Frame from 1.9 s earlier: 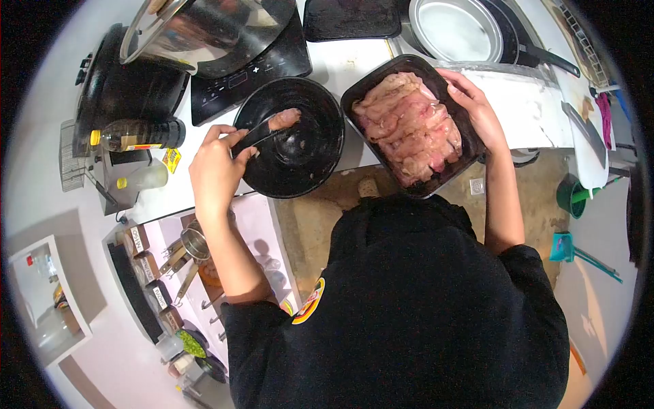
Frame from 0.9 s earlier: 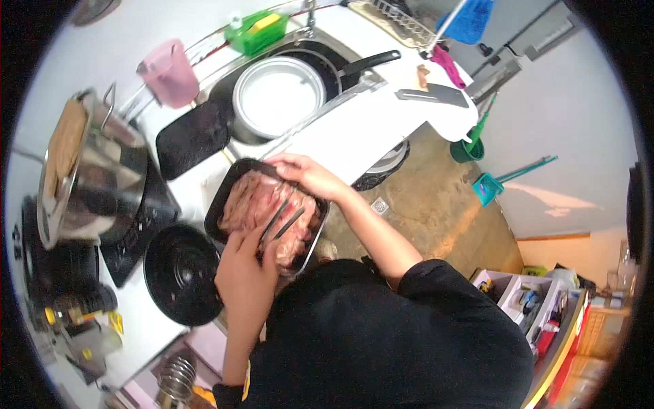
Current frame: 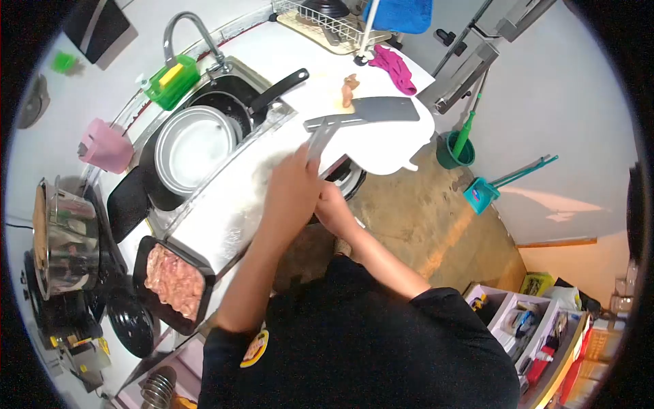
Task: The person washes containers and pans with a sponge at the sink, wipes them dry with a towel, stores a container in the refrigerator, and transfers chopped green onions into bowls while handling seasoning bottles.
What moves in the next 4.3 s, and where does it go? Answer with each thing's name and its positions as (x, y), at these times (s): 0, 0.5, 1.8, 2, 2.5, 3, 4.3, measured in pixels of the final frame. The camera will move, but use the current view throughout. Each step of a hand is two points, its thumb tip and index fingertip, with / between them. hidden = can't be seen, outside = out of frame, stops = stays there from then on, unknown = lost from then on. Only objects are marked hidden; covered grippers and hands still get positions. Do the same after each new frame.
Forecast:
metal tongs: (319, 141) (345, 98) (305, 98) (346, 88) (263, 111) (188, 310) (130, 325)
black ice cream tub lid: (129, 202) (129, 202) (129, 202) (129, 202) (129, 202) (129, 202) (142, 181)
chicken scrap: (352, 82) (352, 82) (352, 82) (349, 81) (295, 84) (199, 285) hidden
left hand: (312, 163)/(305, 148) (343, 110)/(337, 106) (301, 118)/(295, 100) (347, 100)/(339, 89) (243, 134)/(243, 117) (187, 330)/(179, 316) (102, 273)/(92, 256)
right hand: (302, 192)/(294, 186) (356, 159)/(348, 161) (284, 190)/(279, 190) (318, 177)/(312, 176) (314, 190)/(306, 193) (216, 244)/(212, 248) (178, 160)/(167, 148)

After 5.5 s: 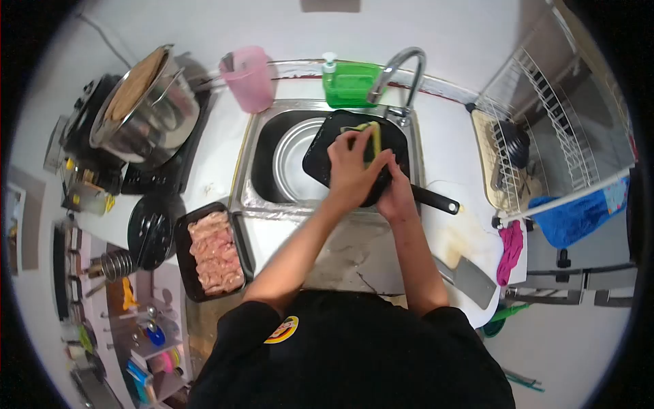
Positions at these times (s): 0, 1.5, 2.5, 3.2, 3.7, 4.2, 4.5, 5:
black ice cream tub lid: (342, 153) (364, 165) (370, 164) (364, 161) (357, 165) (360, 162) (368, 164) (375, 169)
yellow sponge: (370, 136) (334, 70) (328, 65) (330, 68) (332, 69) (330, 70) (328, 64) (345, 66)
left hand: (384, 159)/(372, 128) (324, 47)/(311, 59) (334, 47)/(322, 45) (333, 51)/(323, 47) (337, 54)/(326, 48) (336, 53)/(326, 49) (338, 50)/(324, 42) (361, 91)/(362, 84)
right hand: (393, 155)/(374, 148) (398, 163)/(375, 159) (407, 169)/(384, 161) (400, 166)/(376, 159) (393, 166)/(373, 161) (396, 164)/(376, 158) (403, 169)/(382, 163) (411, 173)/(388, 165)

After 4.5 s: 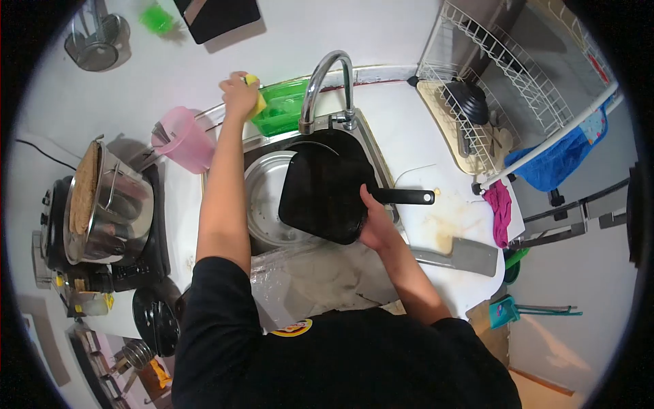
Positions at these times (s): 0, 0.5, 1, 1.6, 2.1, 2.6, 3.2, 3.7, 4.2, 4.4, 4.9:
black ice cream tub lid: (326, 194) (334, 198) (339, 183) (308, 205) (322, 161) (331, 172) (320, 176) (318, 203) (319, 202) (316, 220) (330, 195)
yellow sponge: (254, 97) (271, 94) (291, 91) (306, 158) (332, 170) (301, 173) (342, 189) (317, 165) (294, 144) (358, 174) (307, 143)
left hand: (258, 80)/(242, 77) (297, 110)/(296, 103) (289, 84)/(282, 82) (299, 179)/(302, 158) (323, 191)/(327, 172) (297, 191)/(297, 175) (331, 183)/(322, 180) (291, 160)/(285, 165) (290, 149)/(283, 144) (355, 172)/(354, 161) (302, 148)/(297, 148)
right hand: (364, 184)/(340, 184) (373, 186)/(347, 184) (380, 173)/(352, 170) (337, 181)/(309, 185) (369, 151)/(341, 152) (367, 146)/(350, 159) (361, 164)/(332, 163) (352, 192)/(324, 191) (349, 201)/(332, 197) (349, 202)/(338, 178) (358, 198)/(346, 165)

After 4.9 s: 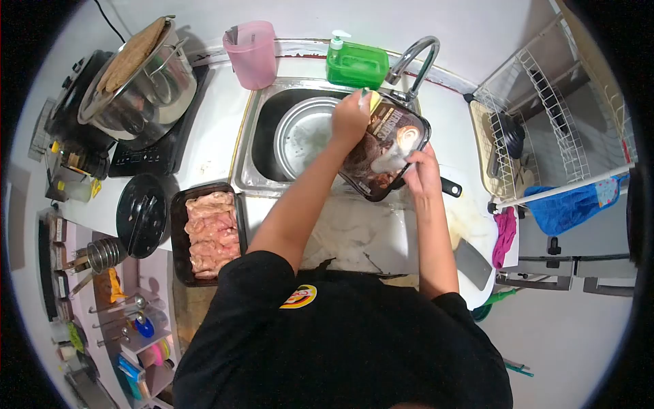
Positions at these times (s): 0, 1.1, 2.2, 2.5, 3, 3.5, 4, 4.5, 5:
black ice cream tub lid: (383, 146) (375, 161) (374, 171) (376, 163) (351, 159) (341, 150) (342, 124) (349, 136) (339, 137)
yellow sponge: (372, 100) (371, 109) (354, 57) stops
left hand: (372, 99)/(367, 98) (373, 114)/(365, 114) (389, 99)/(390, 96) (388, 97)/(387, 104) (363, 125)/(363, 122) (381, 114)/(384, 113) (348, 91)/(347, 80) (401, 156)/(399, 141) (381, 129)/(376, 110)
right hand: (408, 158)/(407, 127) (405, 174)/(396, 159) (414, 156)/(399, 150) (418, 149)/(404, 143) (395, 134)/(372, 127) (368, 135)/(361, 123) (358, 94)/(361, 97) (386, 121)/(372, 122) (384, 124)/(374, 120)

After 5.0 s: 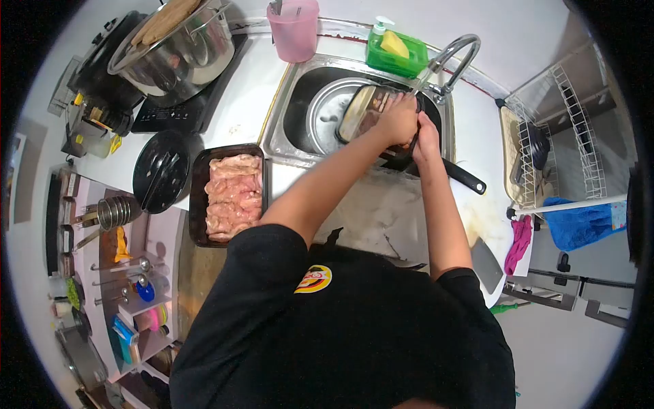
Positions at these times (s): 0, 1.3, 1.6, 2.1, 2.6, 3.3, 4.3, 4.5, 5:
black ice cream tub lid: (373, 118) (385, 123) (395, 99) (385, 93) (359, 107) (363, 86) (374, 88) (363, 70) (404, 88)
left hand: (415, 115)/(412, 97) (421, 110)/(406, 92) (370, 70)/(356, 74) (425, 123)/(421, 105) (402, 95)/(383, 80) (345, 66)/(328, 56) (386, 60)/(393, 48) (377, 50)/(377, 38) (376, 74)/(376, 56)
right hand: (418, 112)/(408, 107) (438, 116)/(418, 106) (435, 104)/(423, 96) (440, 98)/(412, 90) (430, 112)/(407, 102) (399, 98)/(388, 93) (431, 112)/(419, 98) (426, 111)/(416, 95) (427, 96)/(425, 93)

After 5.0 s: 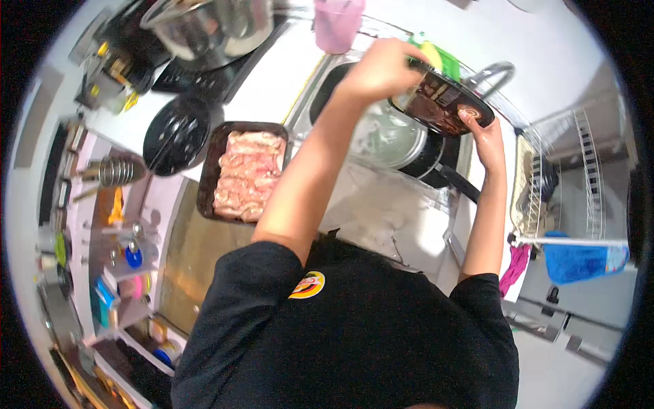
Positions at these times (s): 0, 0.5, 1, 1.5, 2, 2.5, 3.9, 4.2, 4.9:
black ice cream tub lid: (441, 99) (447, 117) (467, 152) (473, 192) (243, 332) (176, 395) (92, 336) (91, 334) hidden
grey-green towel: hidden hidden hidden hidden (89, 368) (89, 368) (80, 362) (67, 367) (99, 385)
left hand: (421, 80)/(423, 63) (437, 112)/(430, 91) (379, 105)/(387, 114) (423, 158)/(424, 148) (219, 332)/(222, 324) (176, 404)/(174, 401) (85, 356)/(86, 357) (67, 370)/(67, 370) (99, 377)/(98, 383)
right hand: (460, 111)/(458, 108) (464, 135)/(464, 133) (473, 175)/(470, 173) (482, 219)/(489, 207) (240, 338)/(243, 330) (171, 397)/(170, 393) (86, 334)/(91, 329) (85, 329)/(89, 327) (95, 376)/(98, 378)

